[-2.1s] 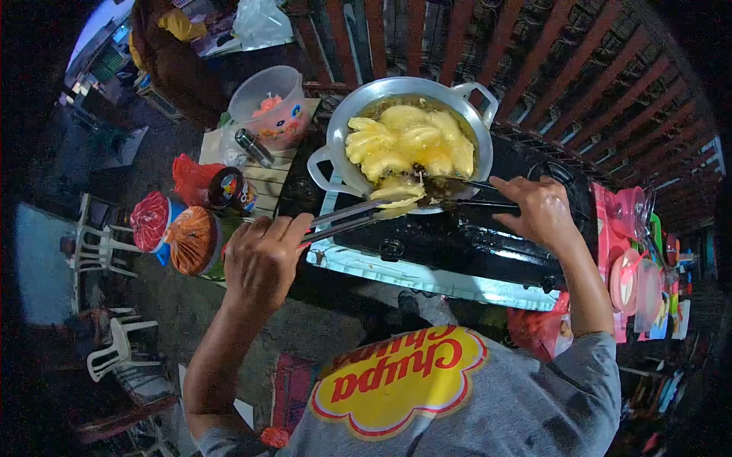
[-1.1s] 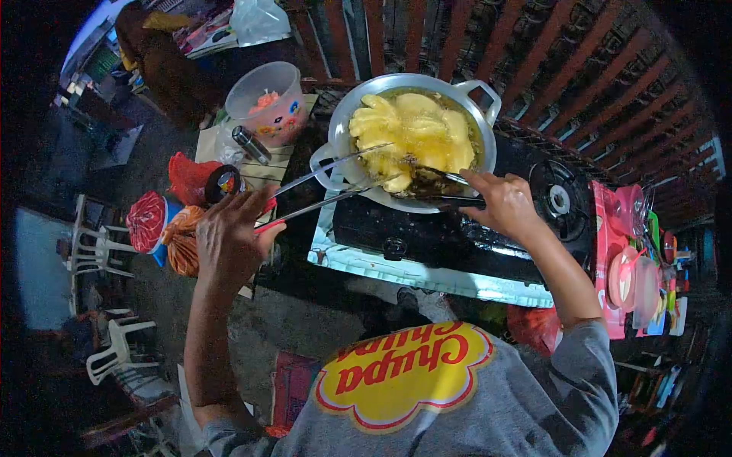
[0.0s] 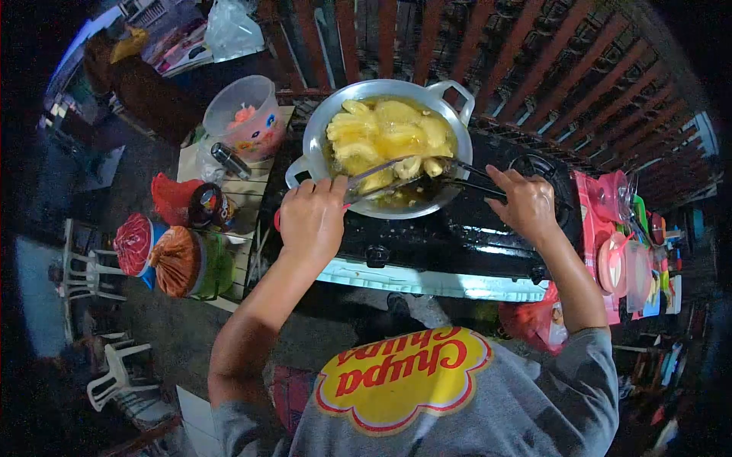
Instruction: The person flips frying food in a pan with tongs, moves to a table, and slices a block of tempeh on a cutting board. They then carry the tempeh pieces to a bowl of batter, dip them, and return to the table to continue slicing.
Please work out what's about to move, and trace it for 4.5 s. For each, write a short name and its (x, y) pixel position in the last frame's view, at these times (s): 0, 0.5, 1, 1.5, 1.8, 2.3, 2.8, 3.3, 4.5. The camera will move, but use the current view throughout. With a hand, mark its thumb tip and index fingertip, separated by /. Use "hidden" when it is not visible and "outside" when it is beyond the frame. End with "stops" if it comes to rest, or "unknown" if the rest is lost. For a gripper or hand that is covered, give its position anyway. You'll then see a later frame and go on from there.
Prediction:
metal tongs with red handle: (364, 186) (362, 182) (357, 186) (339, 205) (327, 205) (323, 221) (342, 215) (346, 211) (327, 207)
black tongs: (471, 178) (477, 173) (480, 173) (498, 181) (471, 165) (465, 168) (452, 186) (461, 180) (475, 156)
battered banana fritters: (389, 139) (386, 142) (381, 145) (380, 155) (376, 154) (384, 151) (392, 144) stops
left hand: (339, 208)/(341, 178) (331, 212)/(329, 186) (321, 218)/(319, 193) (304, 232)/(304, 208) (290, 233)/(291, 205) (294, 261)/(282, 218) (314, 247)/(310, 215) (315, 239)/(315, 214) (294, 252)/(282, 213)
right hand: (494, 202)/(493, 168) (501, 195)/(501, 164) (501, 195)/(503, 167) (526, 204)/(526, 168) (507, 189)/(492, 147) (493, 192)/(483, 155) (481, 209)/(482, 177) (491, 201)/(489, 168) (500, 191)/(507, 155)

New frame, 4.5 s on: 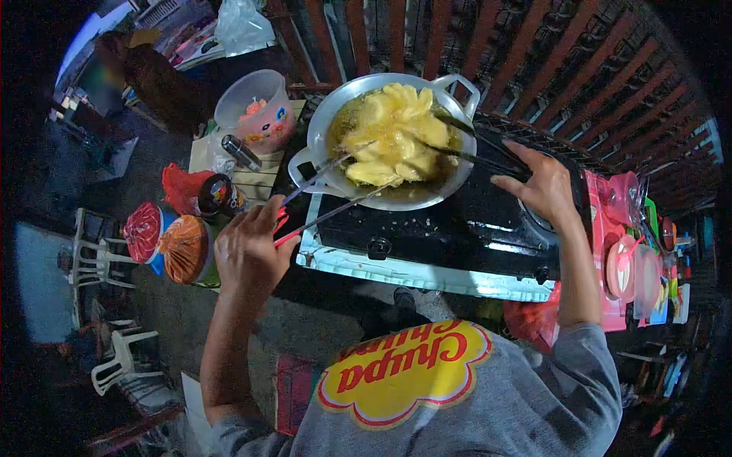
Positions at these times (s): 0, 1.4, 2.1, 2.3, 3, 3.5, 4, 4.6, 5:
metal tongs with red handle: (323, 195) (553, 303) (660, 334) (679, 291) (653, 227) (655, 222) (640, 223) (658, 227) (654, 226)
black tongs: (475, 147) (591, 338) (656, 352) (678, 308) (659, 224) (653, 217) (643, 219) (661, 223) (657, 224)
wire strainer with wooden handle: hidden (637, 199) (637, 199) (637, 199) (637, 199) (627, 191) (624, 186) (644, 194) (641, 199)
left hand: (289, 239)/(278, 199) (539, 344)/(537, 325) (636, 351)/(637, 339) (650, 306)/(648, 301) (636, 244)/(633, 240) (611, 206)/(613, 204) (620, 203)/(616, 199) (621, 216)/(613, 205) (616, 213)/(610, 203)
right hand: (500, 184)/(508, 147) (564, 372)/(558, 353) (642, 356)/(646, 345) (666, 318)/(667, 312) (654, 240)/(662, 228) (654, 242)/(651, 226) (647, 242)/(643, 225) (663, 241)/(662, 226) (658, 244)/(658, 233)

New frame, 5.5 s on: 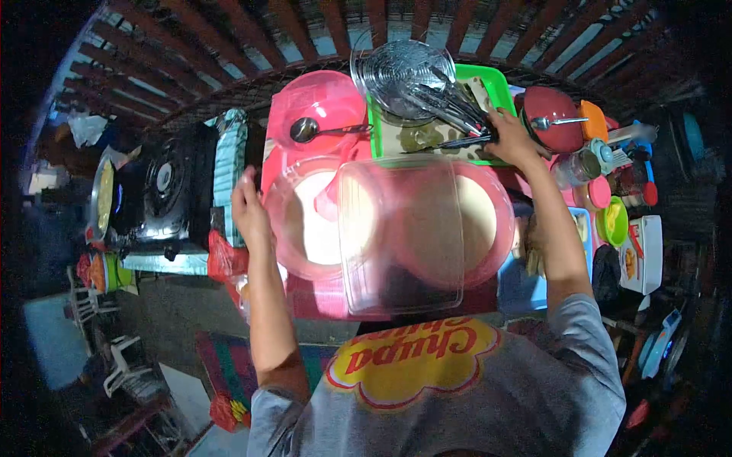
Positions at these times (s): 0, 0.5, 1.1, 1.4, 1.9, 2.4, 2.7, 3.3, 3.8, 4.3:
metal tongs with red handle: (452, 112) (465, 125) hidden hidden hidden hidden hidden hidden hidden hidden
black tongs: (460, 118) (471, 142) hidden hidden hidden hidden hidden hidden hidden hidden
clear rectangular plastic lid: (401, 236) (394, 241) (379, 256) hidden hidden hidden hidden hidden (187, 233) (187, 233)
white tempeh block: hidden hidden (523, 406) (523, 406) (523, 406) (523, 406) (523, 406) (527, 415) (610, 370) (650, 276)
left hand: (247, 178)/(251, 172) (346, 298)/(332, 279) (367, 322)/(350, 298) (586, 369)/(583, 358) (581, 403)/(582, 398) (585, 383)/(584, 385) (575, 391)/(580, 389) (580, 379)/(585, 373) (607, 393)/(615, 387) (645, 292)/(639, 283)
right hand: (492, 143)/(490, 106) (443, 265)/(465, 235) (440, 384)/(436, 377) (484, 390)/(478, 384) (496, 404)/(493, 399) (513, 394)/(513, 392) (510, 387)/(509, 390) (529, 407)/(527, 411) (600, 395)/(602, 386) (644, 273)/(633, 263)

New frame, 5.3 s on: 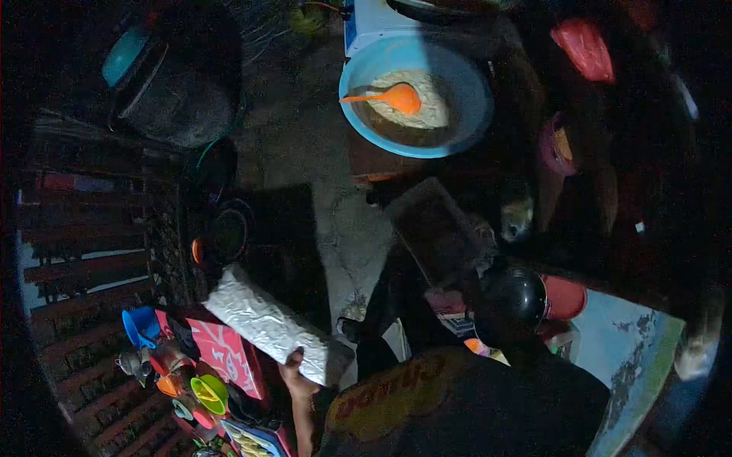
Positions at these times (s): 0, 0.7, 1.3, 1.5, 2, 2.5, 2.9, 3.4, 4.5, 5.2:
white tempeh block: (278, 326) (301, 315) (313, 324) (316, 321) (282, 326) (219, 401) (229, 394) (204, 371) (217, 375) (217, 375)
white tub of eggs: (437, 232) (407, 192) (403, 193) (403, 193) (403, 193) hidden hidden hidden hidden hidden
wooden cutting board: hidden hidden hidden hidden hidden (234, 349) (225, 369) stops
kitchen knife with brown handle: (224, 450) (224, 450) (224, 450) (224, 450) (224, 450) (224, 450) (224, 450) (224, 450) (214, 418) (217, 411)
black cloth: (291, 329) (291, 329) (291, 329) (291, 329) (291, 329) (291, 329) (291, 329) (291, 329) (264, 382) (242, 392)
left hand: (293, 357)/(293, 339) (322, 350)/(314, 334) (331, 350)/(321, 336) (333, 346)/(325, 332) (290, 364)/(274, 343) (217, 429)/(212, 413) (219, 419)/(222, 405) (219, 397)/(209, 394) (245, 434)/(247, 430) (223, 422)/(235, 426)
right hand: (441, 266)/(431, 266) (423, 209)/(422, 202) (450, 197)/(453, 193) (450, 184)/(454, 178) (404, 121)/(406, 111) (260, 362)/(260, 353) (231, 378)/(234, 368) (198, 401)/(198, 399) (214, 408)/(209, 404) (220, 406)/(212, 401)

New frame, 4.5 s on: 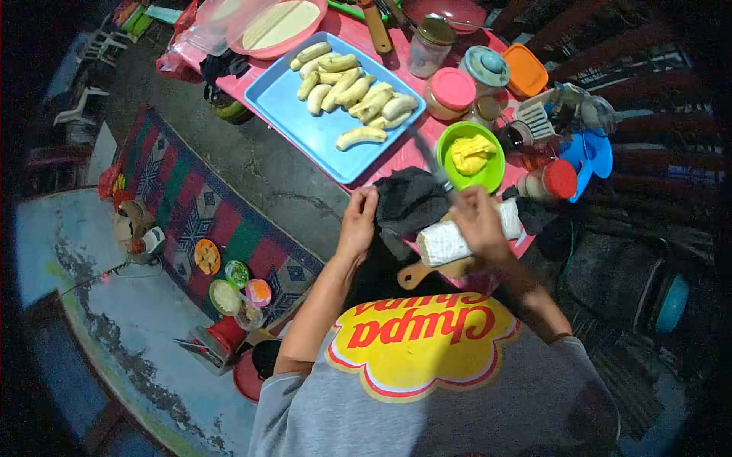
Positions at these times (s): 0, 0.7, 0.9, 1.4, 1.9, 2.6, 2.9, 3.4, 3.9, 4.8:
kitchen knife with brown handle: (439, 174) (446, 230) (462, 240) (512, 260) (486, 264) (484, 261) (485, 261) (485, 260) (482, 255) (491, 293)
black cloth: (409, 203) (425, 191) (430, 191) (421, 181) (408, 186) stops
left hand: (380, 195)/(381, 195) (423, 177)/(401, 177) (431, 175)/(409, 173) (429, 215)/(416, 177) (446, 272)/(421, 223) (442, 275)/(411, 229) (454, 271)/(454, 237) (468, 265)/(474, 234) stops
right hand: (451, 207)/(461, 192) (447, 248)/(460, 230) (468, 264)/(479, 245) (512, 292)/(519, 278) (487, 296)/(496, 273) (486, 297)/(495, 276) (487, 296)/(495, 280) (487, 291)/(495, 281) (483, 285)/(491, 277) (497, 318)/(499, 311)

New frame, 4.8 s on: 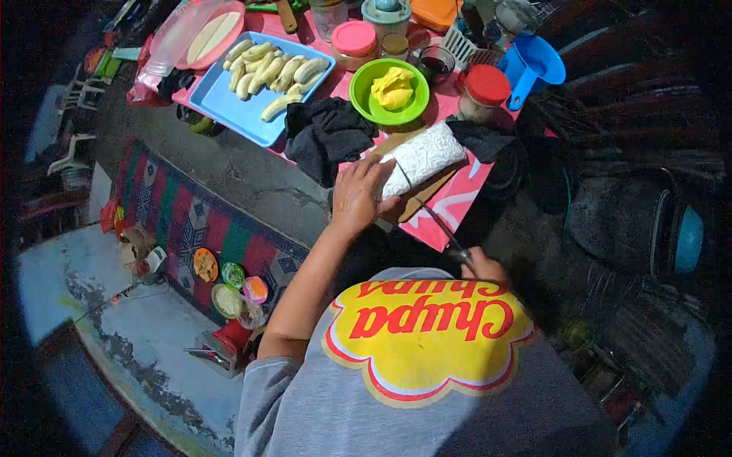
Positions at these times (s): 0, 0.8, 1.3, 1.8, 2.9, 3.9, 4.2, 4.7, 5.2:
white tempeh block: (412, 162) (415, 162) (409, 163) (411, 159) (410, 156) (432, 142) (423, 143) stops
cut piece of white tempeh: hidden hidden hidden hidden hidden (366, 190) (337, 195) (346, 198) (317, 207)
kitchen knife with brown handle: (448, 232) (457, 169) (458, 167) (457, 167) (446, 163) (402, 146) (388, 166) (370, 165) (320, 174)
left hand: (394, 198)/(390, 160) (383, 173)/(376, 134) (351, 176)/(354, 147) (434, 170)/(431, 132) (436, 167)/(429, 130) (377, 204)/(351, 171) (310, 181)/(350, 174) (332, 184)/(356, 179) (304, 190)/(327, 188)
right hand: (464, 262)/(466, 253) (468, 203)/(478, 197) (467, 204)/(478, 195) (468, 204)/(478, 195) (457, 193)/(466, 186) (416, 170)/(413, 133) (384, 193)/(389, 179) (372, 180)/(376, 160) (343, 205)/(341, 180)

